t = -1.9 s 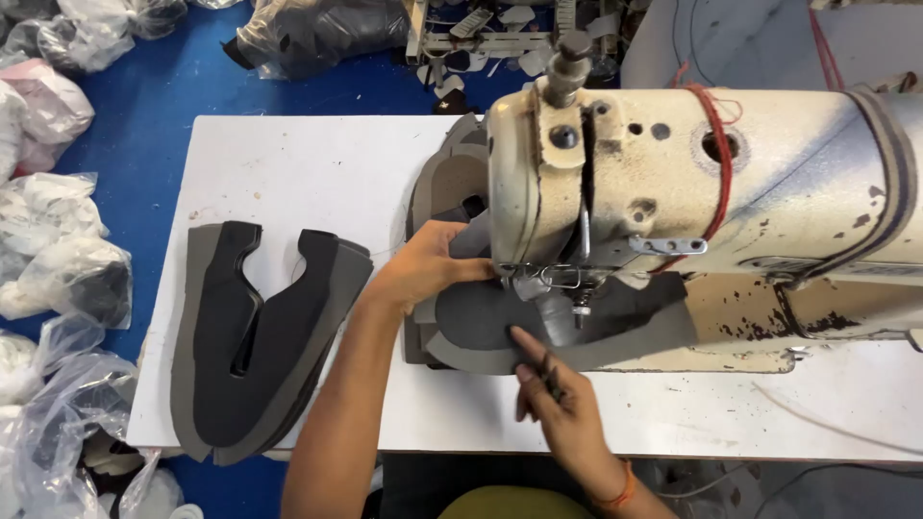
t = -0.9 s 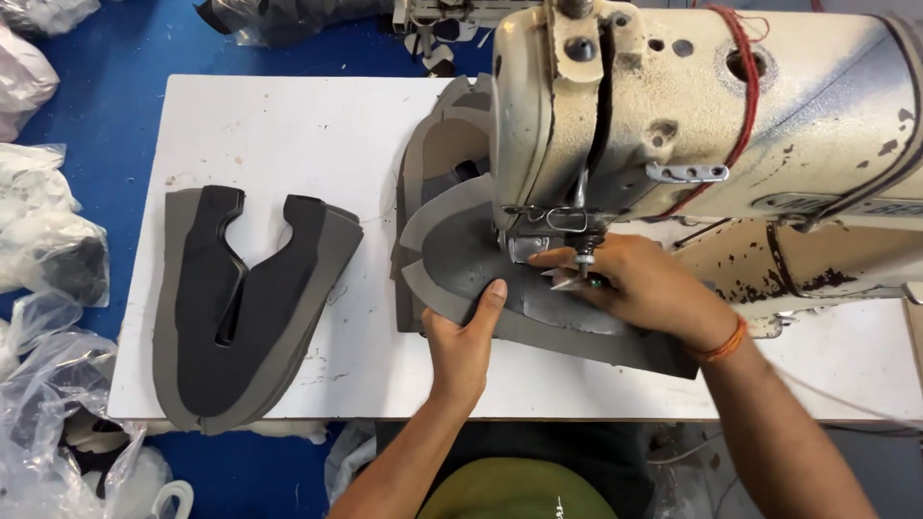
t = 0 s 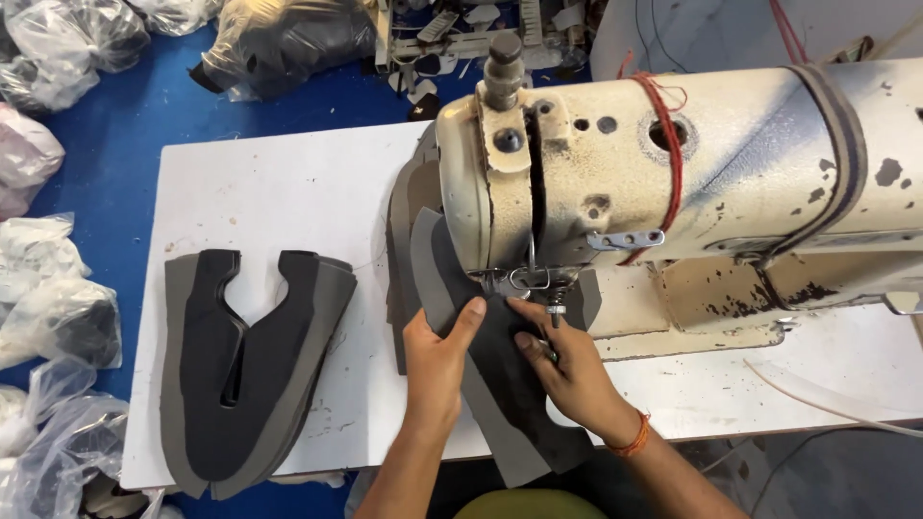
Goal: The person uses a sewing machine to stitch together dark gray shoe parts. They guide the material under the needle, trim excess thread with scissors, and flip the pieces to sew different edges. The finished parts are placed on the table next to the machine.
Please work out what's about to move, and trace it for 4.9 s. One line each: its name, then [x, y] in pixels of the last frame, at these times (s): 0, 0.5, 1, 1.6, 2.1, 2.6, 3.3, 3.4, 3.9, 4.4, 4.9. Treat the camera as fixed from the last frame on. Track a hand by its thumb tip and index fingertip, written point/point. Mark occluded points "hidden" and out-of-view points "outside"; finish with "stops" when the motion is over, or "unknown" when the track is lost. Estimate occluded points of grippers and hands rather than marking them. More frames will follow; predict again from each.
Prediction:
dark gray shoe upper: [498, 332] [481, 335] [473, 320] [466, 302] [459, 281] [459, 258] [472, 199] stops
dark gray shoe upper: [245, 368] [245, 368] [245, 368] [245, 368] [245, 368] [245, 368] [252, 381] [243, 385] [585, 413] [567, 393] [529, 351]
small dark thread snips: [545, 346] [525, 359] [530, 354] [556, 331] [552, 330] [538, 345] [553, 397] [546, 423] hidden hidden hidden
left hand: [477, 302]/[473, 294] [481, 287]/[461, 274] [481, 290]/[460, 275] [487, 326]/[485, 314] [483, 311]/[481, 299] [486, 265]/[481, 258] [299, 389]/[287, 371] [298, 388]/[294, 391] [586, 516]/[566, 486] [516, 432]/[507, 412] [476, 332]/[468, 317]
right hand: [521, 339]/[515, 302] [505, 355]/[511, 312] [510, 348]/[509, 302] [512, 334]/[516, 296] [510, 330]/[512, 304] [511, 351]/[510, 352] [529, 403]/[520, 398] [521, 430]/[509, 426] [636, 403]/[628, 357] [642, 395]/[633, 374] [597, 341]/[584, 335]

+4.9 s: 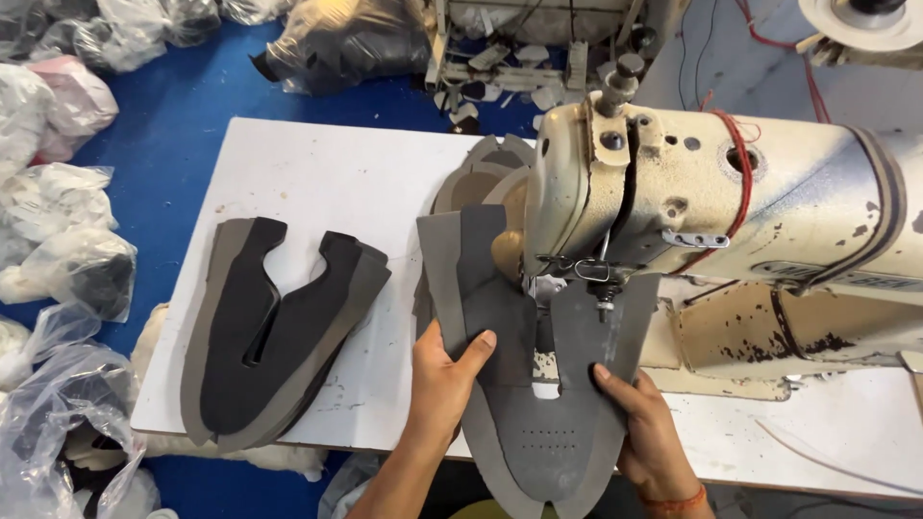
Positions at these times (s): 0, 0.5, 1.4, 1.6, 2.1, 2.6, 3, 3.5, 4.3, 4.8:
dark gray shoe upper: [511, 195] [511, 195] [505, 202] [505, 195] [507, 176] [509, 158] [491, 153] [497, 161] [489, 160] [496, 158]
dark gray shoe upper: [541, 360] [532, 347] [515, 310] stops
small dark thread snips: hidden hidden [681, 350] [618, 277] [645, 281] [665, 285] [694, 252] [619, 293] [633, 251] [623, 281]
left hand: [491, 335]/[484, 320] [483, 325]/[476, 312] [421, 268]/[449, 270] [446, 264]/[461, 265] [463, 259]/[457, 248] [468, 265]/[448, 243] [456, 241]/[443, 214] [461, 296]/[429, 244] [468, 264]/[458, 239] [476, 253]/[459, 236]
right hand: [603, 367]/[589, 361] [587, 359]/[575, 355] [668, 357]/[683, 331] [614, 292]/[620, 264] [595, 285]/[615, 297] [639, 283]/[672, 266] [667, 241]/[664, 244] [604, 291]/[615, 275] [612, 248]/[610, 264] [606, 276]/[616, 271]

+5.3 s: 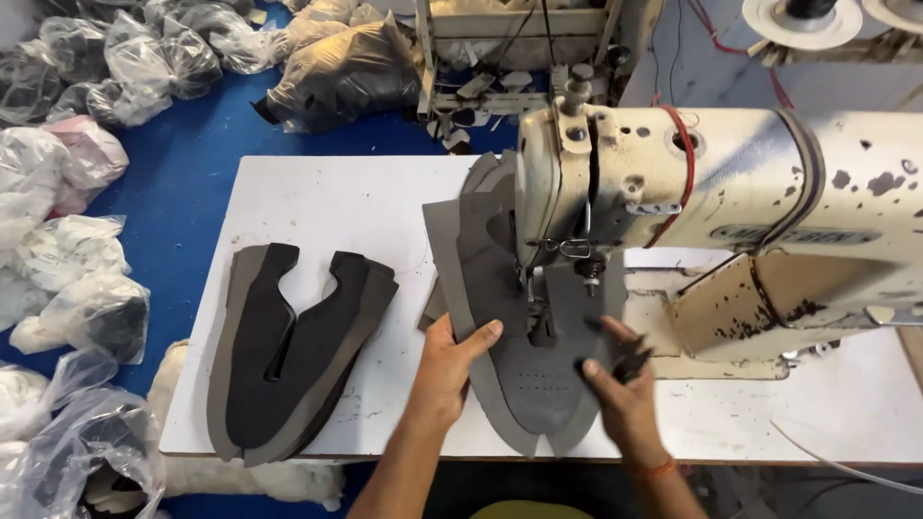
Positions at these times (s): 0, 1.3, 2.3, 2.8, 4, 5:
dark gray shoe upper: [531, 324] [529, 295] [522, 306] [536, 306] [548, 303] [501, 296]
small dark thread snips: [632, 360] [627, 330] [561, 372] [566, 412] [594, 321] [606, 311]
left hand: [493, 325]/[494, 314] [513, 301]/[514, 296] [515, 280]/[514, 271] [512, 261]/[504, 233] [520, 283]/[520, 275] [508, 322]/[494, 303]
right hand: [602, 360]/[607, 329] [581, 338]/[580, 316] [535, 370]/[527, 344] [540, 409]/[509, 394] [556, 330]/[546, 299] [594, 312]/[601, 298]

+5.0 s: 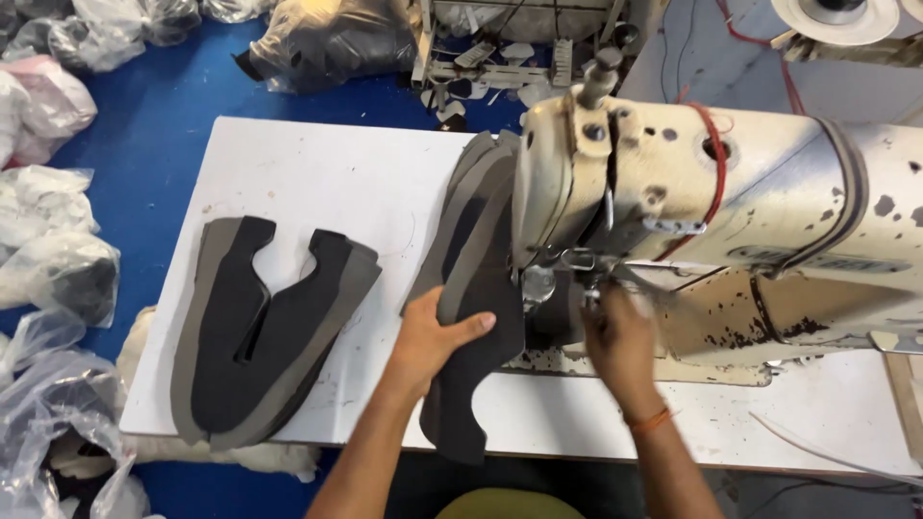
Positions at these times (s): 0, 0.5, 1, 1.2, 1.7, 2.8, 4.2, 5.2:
dark gray shoe upper: [483, 303] [484, 293] [472, 252] [477, 229] [478, 251] [478, 251] [478, 251] [498, 129]
dark gray shoe upper: [264, 327] [264, 327] [264, 327] [264, 327] [262, 317] [553, 390] [520, 328] [519, 313]
small dark thread snips: [597, 310] [558, 336] [559, 331] [558, 330] [561, 419] [673, 401] [627, 344] hidden
left hand: [491, 319]/[477, 296] [488, 313]/[487, 296] [489, 283]/[484, 272] [489, 265]/[479, 257] [322, 349]/[266, 307] [498, 387]/[493, 368] [475, 307]/[478, 302] [457, 228]/[465, 225]
right hand: [584, 309]/[592, 296] [516, 334]/[523, 307] [518, 322]/[522, 305] [520, 323]/[521, 321] [537, 421]/[536, 417] [625, 400]/[620, 374] [585, 338]/[579, 324] [585, 275]/[595, 282]

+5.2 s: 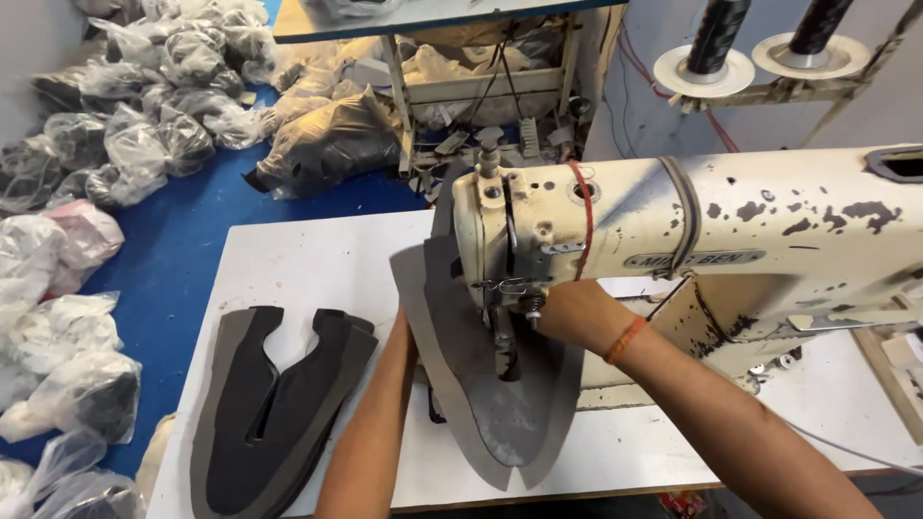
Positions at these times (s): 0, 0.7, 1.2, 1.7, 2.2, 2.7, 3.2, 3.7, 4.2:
dark gray shoe upper: [447, 209] [451, 241] [442, 217] [474, 234] [485, 228] [461, 234] [461, 234] [461, 234] hidden
dark gray shoe upper: [493, 360] [493, 360] [493, 360] [493, 360] [493, 360] [500, 362] [497, 354] [490, 332] [488, 332]
small dark thread snips: hidden [612, 282] [606, 289] [601, 294] [596, 299] [599, 388] [601, 390] [593, 349] [582, 359]
left hand: [436, 293]/[443, 290] [438, 320]/[427, 307] [428, 273]/[417, 256] [442, 283]/[442, 278] [451, 261]/[455, 262] [470, 369]/[473, 357] [481, 363]/[478, 354] [480, 334]/[475, 321] [478, 324]/[481, 314]
right hand: [550, 319]/[561, 325] [582, 287]/[609, 268] [585, 281]/[585, 288] [579, 302]/[575, 294] [582, 308]/[577, 297] [581, 389]/[576, 354] [556, 399]/[561, 370] [556, 358]/[561, 340] [547, 361]/[546, 350]

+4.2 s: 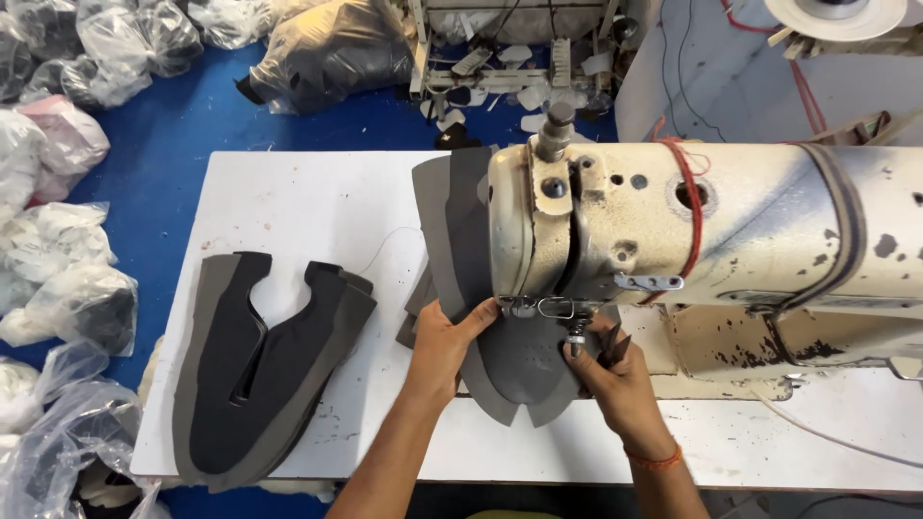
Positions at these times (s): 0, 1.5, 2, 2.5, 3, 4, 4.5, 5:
dark gray shoe upper: [505, 310] [517, 316] [518, 329] [525, 341] [498, 350] [493, 306] [489, 313] [482, 284]
small dark thread snips: [613, 347] hidden [606, 323] [595, 338] [547, 375] [571, 329] [576, 347] [571, 344]
left hand: [495, 302]/[497, 287] [490, 361]/[488, 350] [507, 328]/[506, 319] [507, 310]/[504, 296] [508, 292]/[500, 292] [506, 339]/[498, 322] [503, 339]/[502, 328] [502, 304]/[500, 295]
right hand: [570, 346]/[569, 331] [607, 305]/[602, 293] [573, 347]/[554, 314] [561, 345]/[540, 313] [528, 372]/[531, 327] [555, 327]/[560, 296] [530, 342]/[537, 314] [527, 338]/[534, 330]

